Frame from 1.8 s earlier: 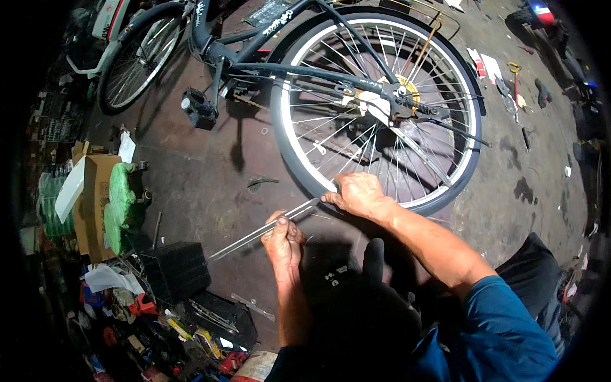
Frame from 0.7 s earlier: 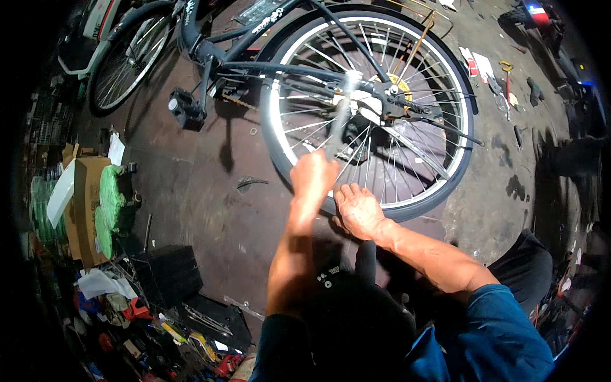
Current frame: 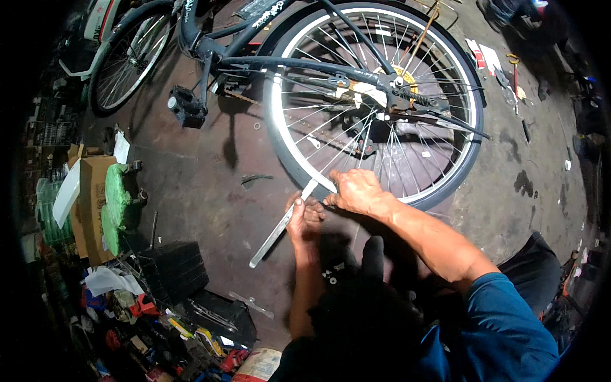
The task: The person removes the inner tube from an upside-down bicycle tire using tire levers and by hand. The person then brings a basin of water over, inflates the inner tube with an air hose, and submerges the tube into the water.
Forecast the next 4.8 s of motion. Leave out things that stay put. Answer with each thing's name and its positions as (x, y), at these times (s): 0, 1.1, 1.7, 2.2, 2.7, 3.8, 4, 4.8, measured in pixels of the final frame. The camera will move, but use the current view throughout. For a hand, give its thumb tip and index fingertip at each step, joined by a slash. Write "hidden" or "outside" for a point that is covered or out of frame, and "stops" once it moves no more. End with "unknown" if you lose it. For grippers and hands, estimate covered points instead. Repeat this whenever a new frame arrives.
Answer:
flat metal tire lever: (284, 223) (279, 234) (321, 126) (295, 115) (276, 139) (247, 247) (261, 232) (311, 109)
left hand: (296, 200)/(300, 194) (292, 208)/(294, 200) (328, 166)/(317, 164) (323, 153)/(317, 159) (313, 152)/(308, 167) (261, 215)/(263, 211) (275, 208)/(273, 200) (319, 145)/(310, 147)
right hand: (331, 200)/(338, 182) (333, 199)/(340, 186) (333, 203)/(341, 187) (352, 208)/(349, 191) (400, 119)/(399, 124) (312, 178)/(320, 165) (319, 185)/(331, 176) (351, 207)/(349, 196)

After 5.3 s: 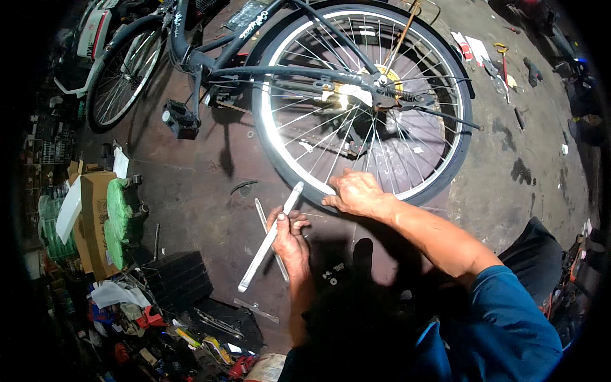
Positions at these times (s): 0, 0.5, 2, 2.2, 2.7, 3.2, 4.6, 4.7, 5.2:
flat metal tire lever: (271, 236) (337, 143) (235, 219) (256, 242) (270, 224) (230, 201) hidden hidden hidden
left hand: (280, 215)/(278, 208) (321, 164)/(311, 162) (282, 187)/(284, 188) (271, 212)/(272, 207) (279, 201)/(284, 194) (290, 173)/(292, 180) (324, 220)/(331, 204) (325, 219)/(334, 204) (355, 218)/(362, 204)
right hand: (327, 203)/(337, 190) (338, 217)/(342, 190) (373, 214)/(366, 196) (325, 203)/(331, 186) (322, 206)/(338, 191) (369, 218)/(363, 199) (362, 215)/(355, 205) (372, 215)/(367, 206) (372, 214)/(370, 204)

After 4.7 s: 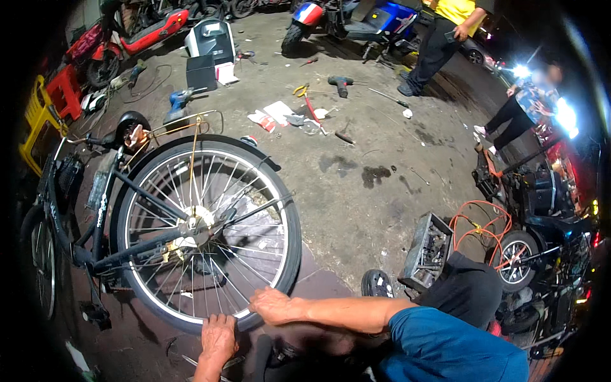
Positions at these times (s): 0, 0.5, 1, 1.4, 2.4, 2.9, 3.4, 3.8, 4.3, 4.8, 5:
black rubber inner tube: hidden hidden hidden (248, 312) (254, 287) (246, 294) (250, 311) (224, 302) (281, 284) (284, 284) (292, 279)
left hand: (236, 338)/(232, 325) (254, 325)/(251, 313) (246, 312)/(245, 314) (243, 308)/(239, 311) (234, 316)/(221, 322) (238, 306)/(219, 299) (227, 322)/(218, 328) (215, 322)/(199, 324) (256, 348)/(246, 316) (261, 323)/(252, 325) (278, 327)/(268, 327)
right hand: (266, 315)/(257, 311) (266, 313)/(260, 307) (271, 316)/(261, 308) (271, 322)/(262, 311) (268, 328)/(259, 318) (252, 327)/(248, 317) (262, 332)/(256, 320) (241, 333)/(237, 329) (295, 292)/(283, 288) (279, 318)/(272, 305) (260, 335)/(250, 324)

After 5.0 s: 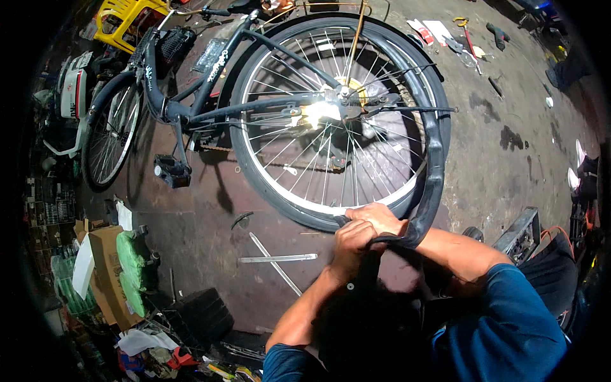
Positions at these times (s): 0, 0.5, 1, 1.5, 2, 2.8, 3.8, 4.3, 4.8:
black rubber inner tube: (430, 196) (448, 177) (461, 162) (452, 119) (463, 142) (303, 55) (382, 54) (372, 58) (373, 55)
left hand: (389, 241)/(376, 236) (373, 232)/(370, 213) (294, 194)/(281, 180) (330, 212)/(324, 208) (338, 215)/(335, 211) (340, 215)/(335, 210) (287, 77)/(283, 72) (309, 93)/(299, 84) (272, 99)/(269, 87)
right hand: (357, 241)/(352, 225) (369, 237)/(364, 221) (444, 251)/(432, 239) (350, 45)/(343, 31) (326, 45)/(318, 43) (303, 69)/(312, 59) (344, 209)/(328, 188) (315, 190)/(313, 179) (323, 195)/(319, 187)

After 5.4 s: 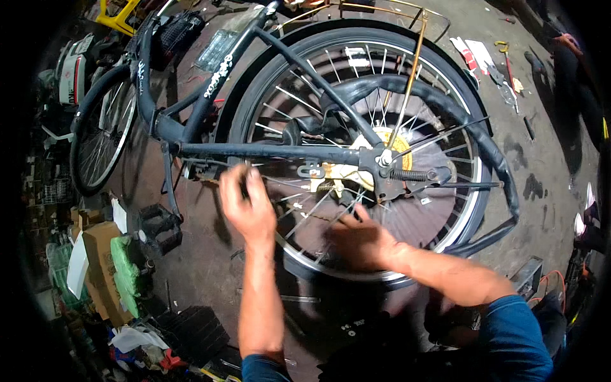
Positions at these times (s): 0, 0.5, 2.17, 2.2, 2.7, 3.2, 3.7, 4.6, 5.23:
black rubber inner tube: (415, 90) (398, 92) (429, 130) (435, 130) (429, 120) (448, 140) (426, 120) (424, 128) (424, 128)
bicycle rear wheel with tire: (359, 160) (355, 161) (365, 173) (365, 173) (365, 173) (362, 166) (372, 173) (362, 176) (355, 176)
left hand: (262, 171)/(254, 165) (289, 208)/(270, 198) (182, 285)/(209, 237) (204, 286)/(223, 239) (313, 255)/(306, 247) (438, 277)/(438, 280) (253, 249)/(263, 260) (385, 282)/(380, 277) (394, 281)/(391, 275)
right hand: (343, 249)/(338, 237) (395, 260)/(381, 244) (356, 251)/(346, 229) (358, 250)/(349, 228) (409, 242)/(408, 213) (411, 233)/(417, 224) (434, 265)/(426, 250) (430, 265)/(417, 260) (397, 251)/(401, 239)

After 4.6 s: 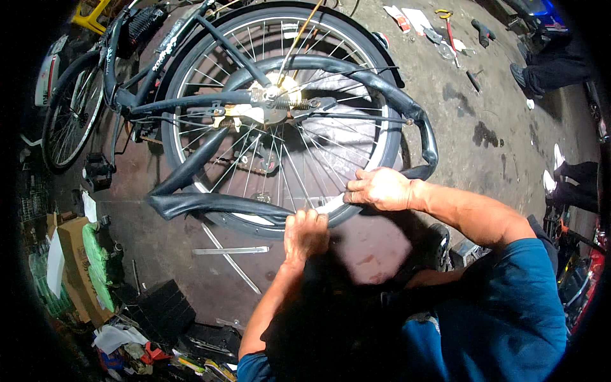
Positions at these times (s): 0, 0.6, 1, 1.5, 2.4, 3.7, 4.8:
left hand: (326, 228)/(320, 222) (333, 223)/(328, 217) (338, 220)/(336, 215) (328, 228)/(326, 222) (327, 227)/(326, 219) (334, 227)/(329, 216) (335, 229)/(331, 215)
right hand: (366, 201)/(351, 196) (332, 192)/(334, 180) (326, 196)/(329, 191) (319, 200)/(320, 195) (322, 199)/(327, 195) (324, 197)/(326, 193) (325, 197)/(329, 196)

